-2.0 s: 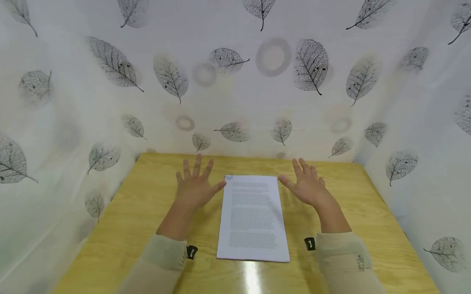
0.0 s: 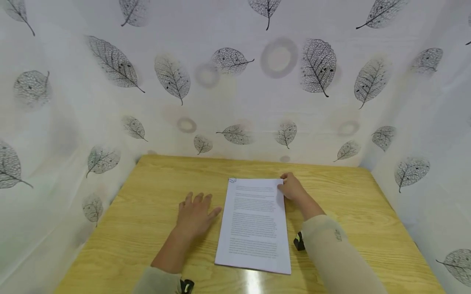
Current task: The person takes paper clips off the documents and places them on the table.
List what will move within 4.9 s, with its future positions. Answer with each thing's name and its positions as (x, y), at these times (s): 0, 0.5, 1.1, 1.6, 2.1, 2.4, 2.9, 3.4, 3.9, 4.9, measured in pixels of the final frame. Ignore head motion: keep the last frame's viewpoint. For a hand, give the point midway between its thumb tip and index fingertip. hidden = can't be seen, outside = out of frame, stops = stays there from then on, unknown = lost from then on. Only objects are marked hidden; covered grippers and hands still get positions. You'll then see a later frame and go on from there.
blue paper clip: (231, 181) (234, 177) (231, 177) (230, 179) (231, 179) (231, 178) (230, 179) (230, 180) (230, 181) (221, 182)
left hand: (214, 202) (219, 196) (225, 185) (228, 179) (229, 179) (228, 178) (229, 178) (229, 180) (229, 182) (220, 183)
right hand: (280, 183) (283, 183) (280, 185) (278, 187) (278, 188) (277, 190) stops

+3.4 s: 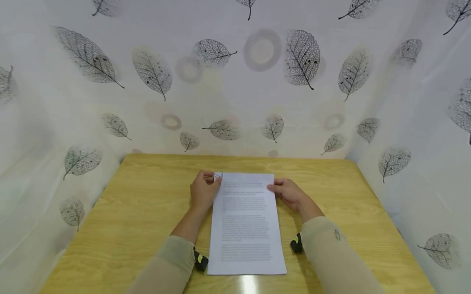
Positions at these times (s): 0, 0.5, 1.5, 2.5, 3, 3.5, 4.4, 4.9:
blue paper clip: (217, 176) (217, 178) (207, 179) (196, 184) (189, 180) (186, 177) stops
left hand: (217, 177) (217, 179) (208, 180) (196, 184) (190, 181) (187, 178) (185, 180) (182, 178)

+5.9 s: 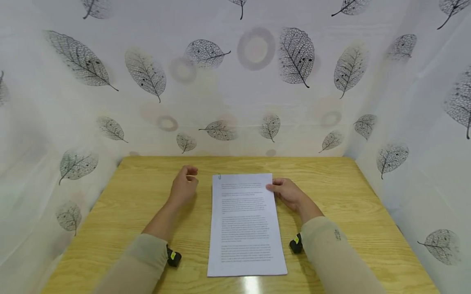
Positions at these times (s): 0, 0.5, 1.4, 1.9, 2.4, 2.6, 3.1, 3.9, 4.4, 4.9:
green paper clip: (219, 177) (219, 177) (219, 177) (219, 177) (219, 177) (218, 177) (214, 177) (204, 176) (193, 178) (190, 181)
left hand: (195, 175) (210, 175) (219, 176) (219, 178) (219, 177) (218, 177) (215, 177) (203, 176) (194, 177) (190, 182)

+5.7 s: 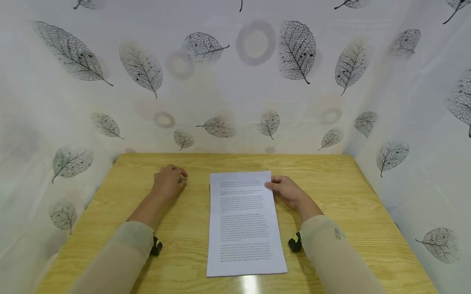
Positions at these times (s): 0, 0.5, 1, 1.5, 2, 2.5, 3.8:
stack of printed white documents: (244, 220) (244, 220) (243, 220) (243, 220) (243, 220) (243, 220) (244, 204)
left hand: (186, 180) (185, 179) (186, 179) (186, 177) (183, 169) (189, 175) (196, 192)
right hand: (263, 184) (263, 185) (263, 185) (263, 185) (263, 185) (263, 185) (265, 172)

